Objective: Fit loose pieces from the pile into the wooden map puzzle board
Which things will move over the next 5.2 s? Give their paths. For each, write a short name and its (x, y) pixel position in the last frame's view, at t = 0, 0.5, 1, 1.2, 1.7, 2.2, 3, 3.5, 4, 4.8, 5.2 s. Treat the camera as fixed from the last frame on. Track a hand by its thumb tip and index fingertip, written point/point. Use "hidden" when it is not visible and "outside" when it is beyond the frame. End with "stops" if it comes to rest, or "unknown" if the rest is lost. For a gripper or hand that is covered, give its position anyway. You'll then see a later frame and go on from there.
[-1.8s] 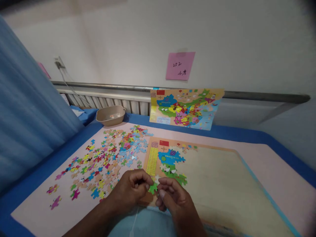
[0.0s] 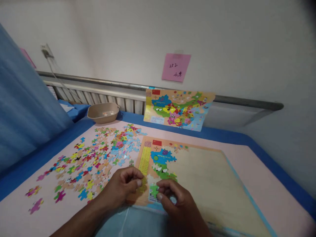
green puzzle piece: (154, 190) (173, 164) (172, 165) (172, 165) (171, 170) (170, 169) (163, 172) (162, 177) (153, 162) (154, 163) (156, 165)
left hand: (146, 182)/(143, 179) (146, 190)/(143, 193) (148, 192)/(142, 200) (147, 194)/(140, 201) (145, 193)/(139, 201) (142, 192)/(139, 199) (154, 171)/(157, 173) (153, 176)/(157, 182) (145, 157)/(147, 163) (147, 160)/(149, 165) (148, 162)/(149, 167)
right hand: (161, 192)/(157, 186) (177, 164)/(174, 163) (176, 167)/(173, 165) (177, 166)/(174, 165) (176, 171)/(174, 169) (175, 170)/(172, 168) (168, 173)/(167, 175) (165, 178)/(164, 180) (172, 172)/(165, 171) (170, 176)/(163, 174) (170, 177)/(163, 174)

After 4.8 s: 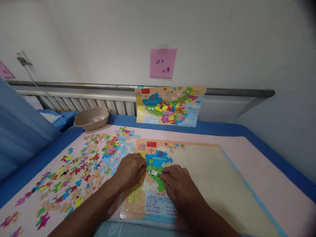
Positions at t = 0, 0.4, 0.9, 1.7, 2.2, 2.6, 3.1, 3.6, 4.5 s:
left hand: (141, 166)/(143, 171) (142, 167)/(143, 174) (143, 168)/(144, 174) (145, 171)/(142, 178) (147, 173)/(144, 178) (141, 168)/(142, 175) (134, 162)/(138, 168) (111, 167)/(110, 175) (81, 162)/(75, 173)
right hand: (166, 181)/(158, 179) (166, 182)/(159, 179) (167, 182)/(158, 179) (166, 181)/(157, 178) (160, 183)/(152, 174) (159, 184)/(151, 174) (160, 179)/(153, 173) (176, 163)/(175, 170) (174, 163)/(177, 175)

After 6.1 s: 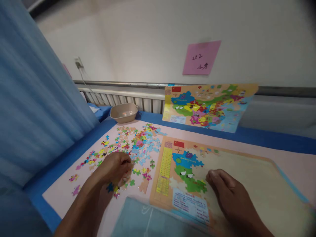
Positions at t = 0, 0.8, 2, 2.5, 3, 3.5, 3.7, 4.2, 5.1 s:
right hand: (207, 170)/(208, 184) (206, 170)/(207, 182) (210, 169)/(210, 182) (220, 166)/(218, 180) (222, 166)/(220, 179) (220, 166)/(219, 179) (219, 166)/(218, 179) (215, 166)/(215, 179) (215, 166)/(213, 177)

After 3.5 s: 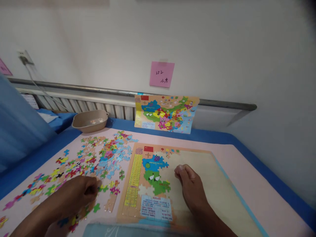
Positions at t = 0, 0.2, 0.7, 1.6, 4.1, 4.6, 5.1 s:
left hand: (89, 197)/(88, 199) (89, 197)/(88, 196) (87, 197)/(88, 195) (89, 196)/(89, 196) (79, 187)/(84, 186) (79, 185)/(84, 184) (81, 176)/(83, 177)
right hand: (179, 164)/(179, 176) (178, 164)/(179, 176) (176, 164)/(177, 176) (176, 165)/(176, 175) (174, 165)/(175, 175) (174, 165)/(174, 175) (168, 173)/(168, 180)

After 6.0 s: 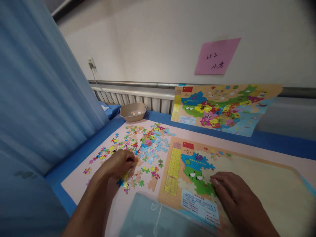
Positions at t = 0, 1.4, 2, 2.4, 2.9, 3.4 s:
tan and green puzzle piece: hidden (150, 180) (192, 186) stops
left hand: (131, 164)/(133, 165) (140, 181)/(144, 184) (184, 183)/(186, 190) (185, 183)/(188, 190) (186, 184)/(189, 191) (183, 183)/(187, 187)

